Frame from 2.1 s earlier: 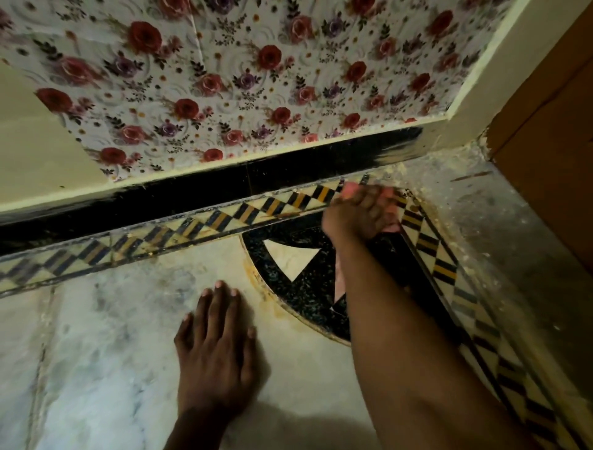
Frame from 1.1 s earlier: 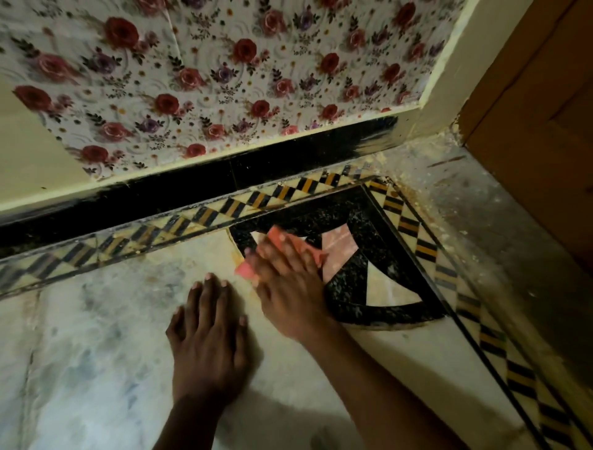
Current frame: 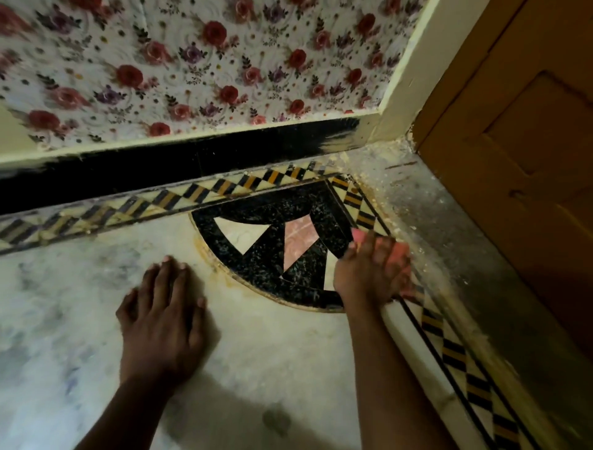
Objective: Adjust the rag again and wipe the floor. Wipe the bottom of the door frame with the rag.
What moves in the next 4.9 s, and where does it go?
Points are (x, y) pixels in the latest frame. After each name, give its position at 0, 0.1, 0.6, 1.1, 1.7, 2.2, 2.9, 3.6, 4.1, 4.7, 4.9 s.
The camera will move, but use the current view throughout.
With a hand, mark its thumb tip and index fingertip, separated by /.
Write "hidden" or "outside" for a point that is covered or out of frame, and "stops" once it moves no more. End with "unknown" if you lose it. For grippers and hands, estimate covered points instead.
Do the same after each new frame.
pink rag: (387, 258) (359, 231) (384, 242) (374, 218) (325, 175) (238, 193) (319, 236) (270, 286) (380, 429) hidden hidden
left hand: (201, 300)/(182, 266) (201, 300)/(182, 265) (202, 300)/(184, 266) (201, 300)/(184, 265) (199, 296)/(187, 264) (199, 300)/(186, 267) (200, 299)/(184, 265) (200, 305)/(182, 266) (256, 371)/(275, 358) unknown
right hand: (352, 246)/(374, 233) (334, 229)/(349, 210) (358, 241)/(370, 221) (348, 215)/(363, 200) (317, 188)/(323, 166) (232, 210)/(222, 197) (300, 246)/(305, 224) (265, 312)/(251, 279) (404, 391)/(367, 349) unknown

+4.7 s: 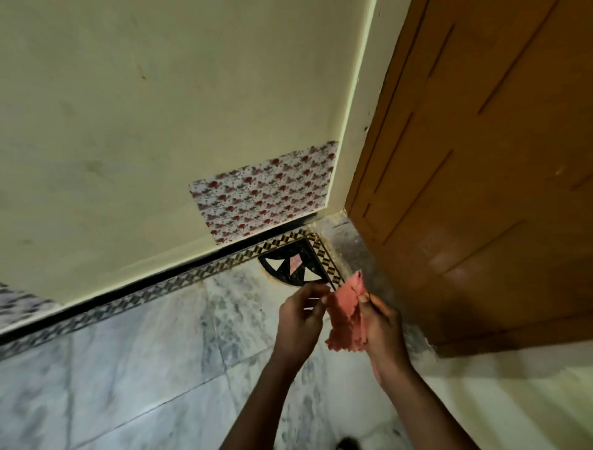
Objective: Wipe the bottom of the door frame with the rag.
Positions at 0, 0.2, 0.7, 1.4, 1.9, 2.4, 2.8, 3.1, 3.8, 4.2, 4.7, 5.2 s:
pink rag: (346, 314) (380, 340) (495, 433) outside outside outside hidden hidden hidden outside outside outside
left hand: (324, 297)/(331, 293) (344, 317)/(340, 309) (444, 415)/(432, 395) unknown
right hand: (360, 298)/(349, 297) (398, 321)/(385, 315) (533, 386)/(509, 382) outside unknown

